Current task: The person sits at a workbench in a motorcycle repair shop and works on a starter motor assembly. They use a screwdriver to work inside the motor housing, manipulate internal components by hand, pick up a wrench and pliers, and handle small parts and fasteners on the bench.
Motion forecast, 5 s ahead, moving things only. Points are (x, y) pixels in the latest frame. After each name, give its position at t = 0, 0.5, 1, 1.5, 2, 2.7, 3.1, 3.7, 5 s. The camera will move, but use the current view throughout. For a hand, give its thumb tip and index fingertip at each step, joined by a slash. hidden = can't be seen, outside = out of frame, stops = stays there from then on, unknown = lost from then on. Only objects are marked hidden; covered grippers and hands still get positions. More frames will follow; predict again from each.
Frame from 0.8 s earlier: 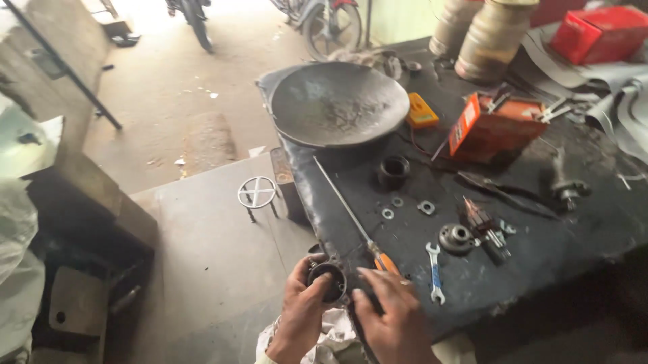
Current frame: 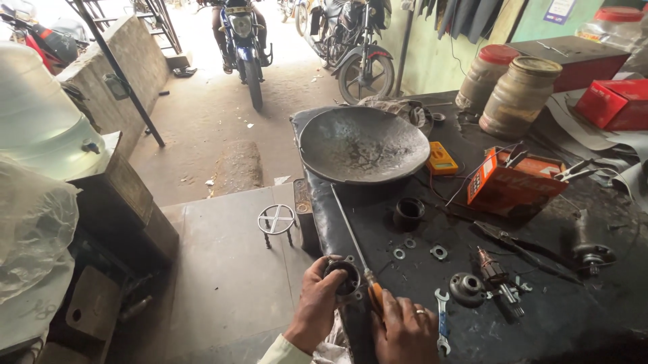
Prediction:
round starter motor end housing: (342, 278) (391, 264) (421, 285) (430, 290) (425, 287) (418, 287) stops
copper-wound motor armature: (497, 278) (497, 278) (497, 278) (497, 278) (497, 278) (497, 278) (497, 278) (499, 274) (392, 319)
left hand: (344, 271)/(344, 261) (394, 260)/(394, 249) (421, 280)/(421, 256) (428, 277)/(422, 247) (396, 307)/(385, 274) (386, 321)/(384, 278) (385, 308)/(376, 268) (376, 298)/(362, 257) (373, 303)/(388, 290)
right hand: (374, 319)/(386, 287) (408, 312)/(430, 298) (404, 315)/(437, 283) (418, 322)/(442, 290) (411, 308)/(448, 283) (407, 307)/(440, 285) (416, 307)/(453, 291) (516, 283)/(518, 282) (400, 359)/(398, 336)

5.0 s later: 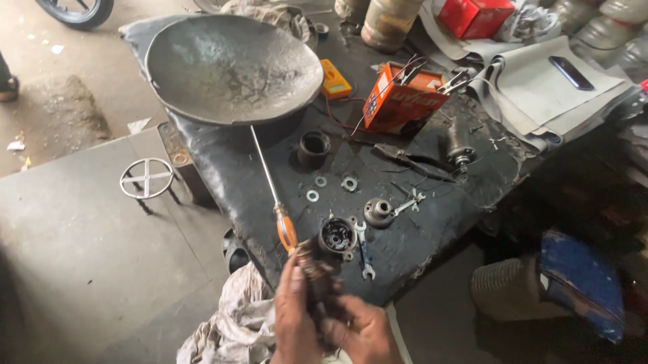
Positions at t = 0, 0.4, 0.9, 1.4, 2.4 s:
copper-wound motor armature: (317, 278) (279, 274) (265, 224) (275, 229) (271, 249)
left hand: (296, 271)/(307, 249) (258, 259)/(269, 240) (252, 209)/(260, 197) (266, 211)/(276, 203) (268, 239)/(279, 232)
right hand: (332, 315)/(325, 291) (354, 198)/(362, 185) (353, 186)/(354, 173) (351, 189)/(353, 179) (349, 197)/(349, 188)

